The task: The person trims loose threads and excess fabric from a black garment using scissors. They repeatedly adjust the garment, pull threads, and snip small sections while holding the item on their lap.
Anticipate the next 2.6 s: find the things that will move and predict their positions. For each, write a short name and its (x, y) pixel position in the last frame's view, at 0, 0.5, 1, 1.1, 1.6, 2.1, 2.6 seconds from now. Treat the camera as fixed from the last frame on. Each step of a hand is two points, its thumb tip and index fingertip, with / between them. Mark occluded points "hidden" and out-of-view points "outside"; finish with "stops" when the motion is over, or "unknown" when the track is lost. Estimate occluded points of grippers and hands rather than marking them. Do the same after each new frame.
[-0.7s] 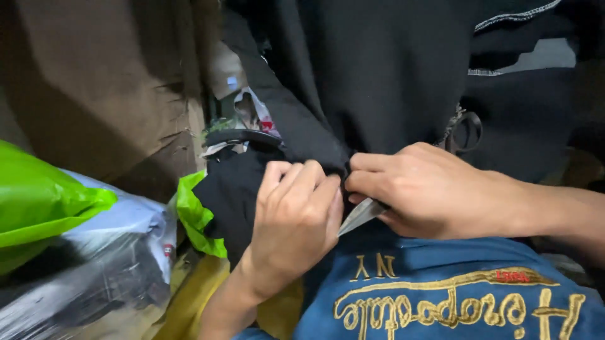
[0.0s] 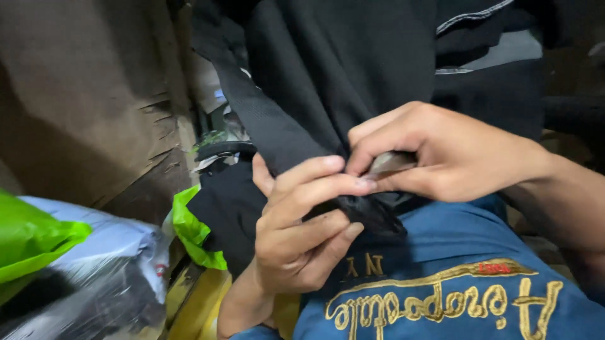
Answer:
black garment: (336, 104) (314, 106) (311, 110) (312, 111) (313, 110) (319, 102) (330, 75)
metal scissors: (389, 163) (419, 116) (445, 187) (445, 185) (428, 187) (439, 180) (433, 163)
left hand: (353, 221)/(341, 234) (346, 202)/(345, 219) (351, 197)/(349, 210) (351, 198)/(350, 210) (356, 197)/(365, 198) (364, 193)/(359, 198) (371, 179)/(366, 191)
right hand: (361, 189)/(356, 193) (424, 123)/(401, 114) (431, 209)/(465, 172) (437, 209)/(464, 172) (420, 198)/(456, 167) (424, 189)/(437, 150) (385, 174)/(398, 178)

